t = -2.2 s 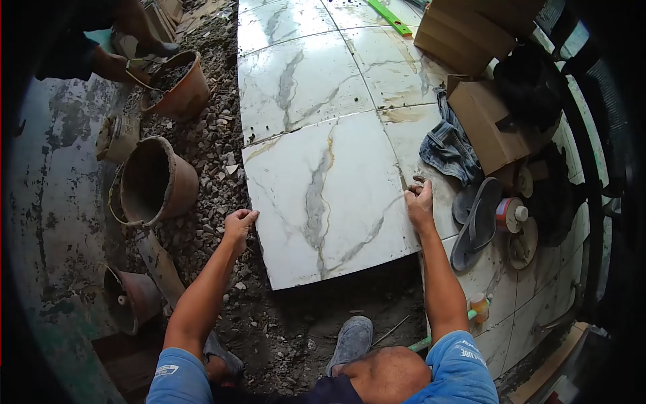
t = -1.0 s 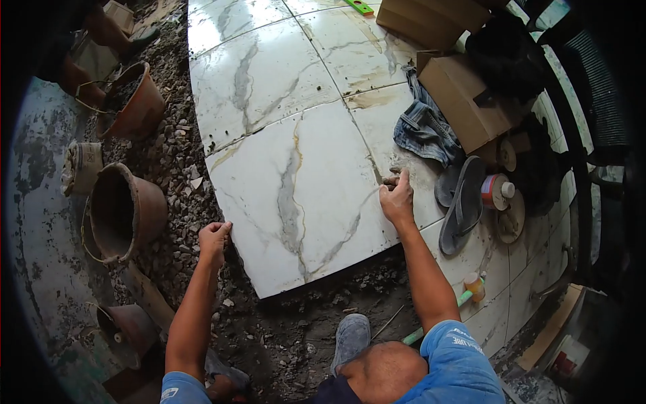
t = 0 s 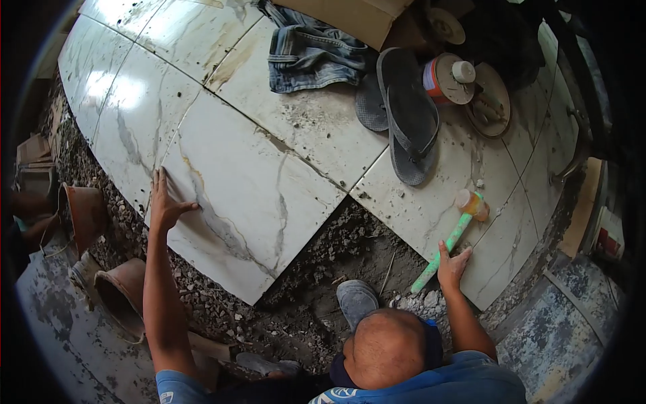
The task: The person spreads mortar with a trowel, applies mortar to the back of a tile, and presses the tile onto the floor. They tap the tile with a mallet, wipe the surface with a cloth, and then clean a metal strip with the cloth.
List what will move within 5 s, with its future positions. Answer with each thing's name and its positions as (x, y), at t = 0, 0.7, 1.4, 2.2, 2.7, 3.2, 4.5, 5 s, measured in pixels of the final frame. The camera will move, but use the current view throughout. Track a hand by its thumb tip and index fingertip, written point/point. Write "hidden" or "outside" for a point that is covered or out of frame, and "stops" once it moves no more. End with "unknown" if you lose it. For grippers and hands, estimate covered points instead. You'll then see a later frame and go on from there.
orange mallet with green handle: (456, 232) (384, 195) (373, 191) (209, 171) (214, 180) (188, 197) (259, 271) (271, 286)
left hand: (195, 208)/(160, 167) (193, 209)/(159, 166) (195, 208)/(160, 165) (194, 205)/(153, 183) (190, 200)/(151, 182) (166, 198)/(147, 194) (169, 190)/(146, 191) (174, 189)/(149, 183)
right hand: (443, 244)/(467, 245) (384, 221)/(368, 213) (372, 232)/(366, 215) (250, 200)/(256, 183) (238, 205)/(247, 189) (230, 222)/(235, 210) (307, 288)/(310, 274) (310, 297)/(314, 284)

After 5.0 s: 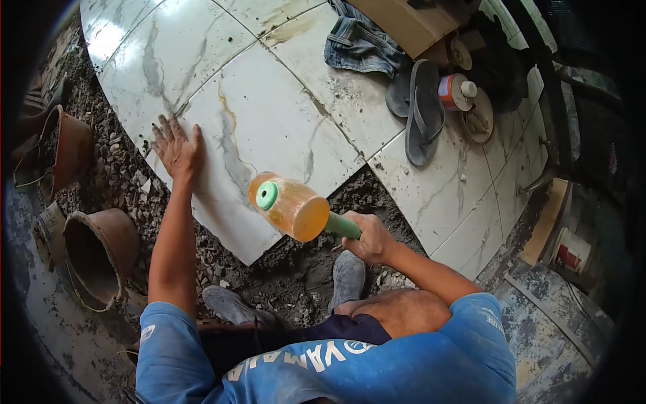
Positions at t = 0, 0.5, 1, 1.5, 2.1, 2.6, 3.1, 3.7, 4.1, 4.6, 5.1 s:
orange mallet with green handle: (318, 218) (334, 213) (335, 195) (309, 170) (245, 200) (261, 234) (245, 221) (339, 196) (329, 190) (324, 171) (340, 197)
right hand: (342, 241)/(344, 229) (351, 234)/(357, 228) (354, 224)/(363, 221) (332, 202)/(339, 195) (265, 239)/(273, 232) (282, 267)/(289, 263) (269, 259)/(280, 255) (363, 223)/(370, 215) (357, 219)/(364, 210) (359, 211)/(369, 201) (353, 226)/(360, 217)

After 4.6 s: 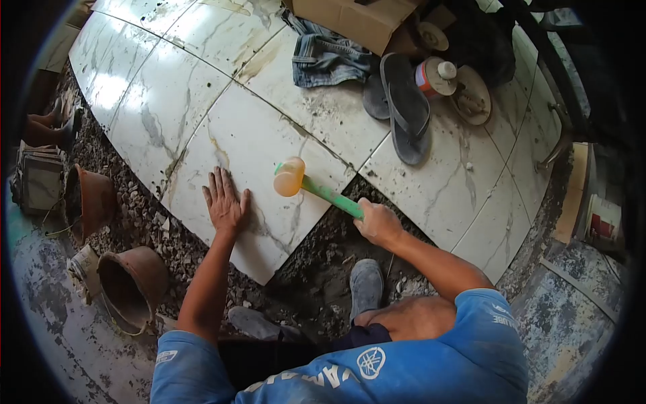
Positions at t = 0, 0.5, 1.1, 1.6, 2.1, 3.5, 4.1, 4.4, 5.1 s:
orange mallet with green handle: (316, 189) (334, 211) (299, 226) (268, 122) (266, 137) (249, 172) (257, 222) (278, 241) (230, 156)
right hand: (357, 222)/(365, 210) (351, 238)/(358, 228) (336, 252)/(340, 241) (288, 172)/(293, 163) (274, 198)/(277, 188) (270, 220)/(279, 212) (288, 257)/(291, 246) (298, 268)/(299, 258) (255, 211)/(264, 203)

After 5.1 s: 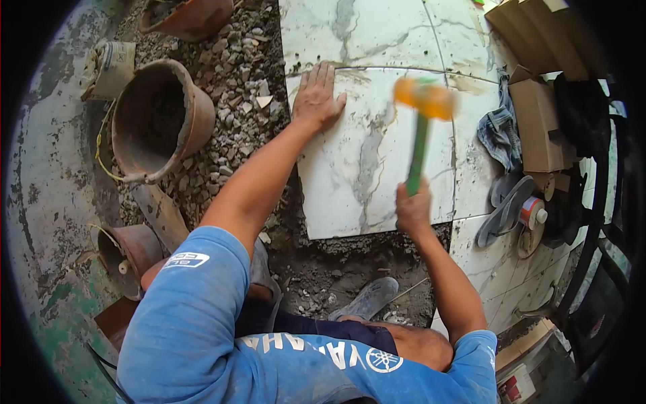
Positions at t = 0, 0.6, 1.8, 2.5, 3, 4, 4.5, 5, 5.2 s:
orange mallet with green handle: (421, 129) (432, 102) (434, 230) (423, 231) (416, 239) (420, 239) (363, 212) (348, 217) (346, 220)
left hand: (344, 94)/(329, 64) (330, 99)/(319, 66) (308, 135)/(304, 72) (371, 206)/(403, 147) unknown
right hand: (398, 186)/(403, 186) (410, 180)/(416, 180) (437, 266)/(447, 258) (428, 266)/(437, 258) (419, 270)/(429, 261) (415, 259)/(421, 255) (382, 246)/(389, 235) (375, 252)/(382, 241) (374, 254)/(382, 243)

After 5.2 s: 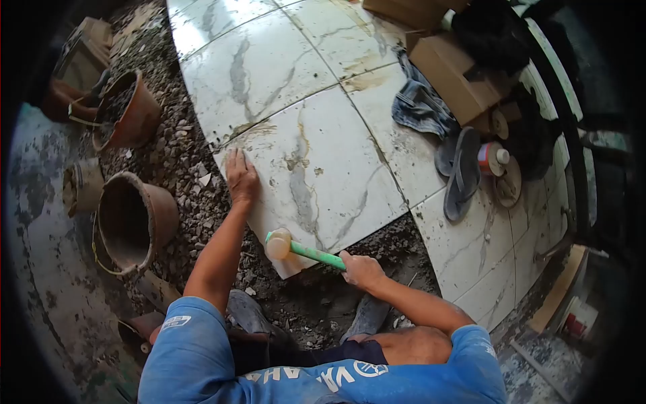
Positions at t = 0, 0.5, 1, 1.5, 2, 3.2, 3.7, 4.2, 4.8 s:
orange mallet with green handle: (304, 251) (342, 241) (374, 243) (335, 234) (314, 212) (295, 212) (327, 251) (342, 247) (351, 249)
left hand: (248, 162)/(239, 149) (252, 160)/(241, 150) (295, 219)/(290, 197) (288, 223)/(283, 203) (262, 207)/(254, 192) (242, 199)/(225, 154) (242, 197)/(225, 150) stops
right hand: (342, 272)/(345, 260) (381, 254)/(384, 249) (386, 266)/(395, 256) (364, 266)/(369, 257) (339, 251)/(342, 239) (316, 263)/(320, 258) (353, 266)/(359, 260) (386, 263)/(390, 259) (381, 271)/(386, 265)

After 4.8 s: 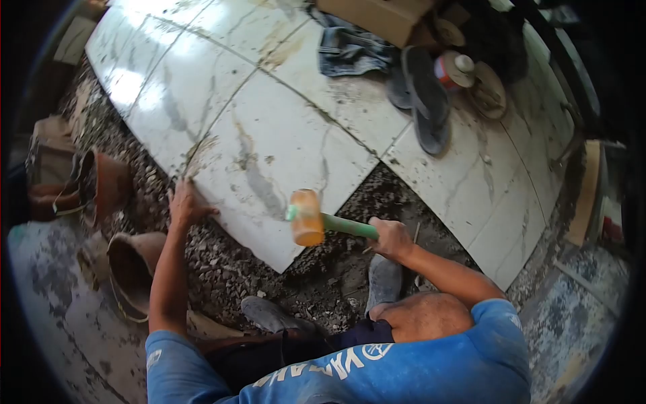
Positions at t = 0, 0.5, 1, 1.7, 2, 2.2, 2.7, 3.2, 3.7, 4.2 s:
orange mallet with green handle: (331, 223) (343, 204) (353, 207) (330, 240) (369, 202) (349, 176) (270, 194) (280, 205) (362, 229) (356, 199)
left hand: (215, 213)/(185, 176) (251, 153)/(221, 117) (292, 115)/(273, 66) (297, 128)/(279, 82) (245, 188)/(208, 158) (222, 199)/(185, 172) (220, 202)/(182, 173) (220, 201)/(182, 173) (243, 172)/(210, 136) (265, 131)/(224, 98)
right hand: (372, 236)/(374, 227) (375, 232)/(382, 223) (385, 234)/(390, 222) (374, 258)/(377, 245) (392, 234)/(397, 227) (380, 214)/(388, 207) (291, 237)/(299, 233) (303, 249)/(310, 251) (386, 266)/(393, 255) (373, 238)/(381, 230)

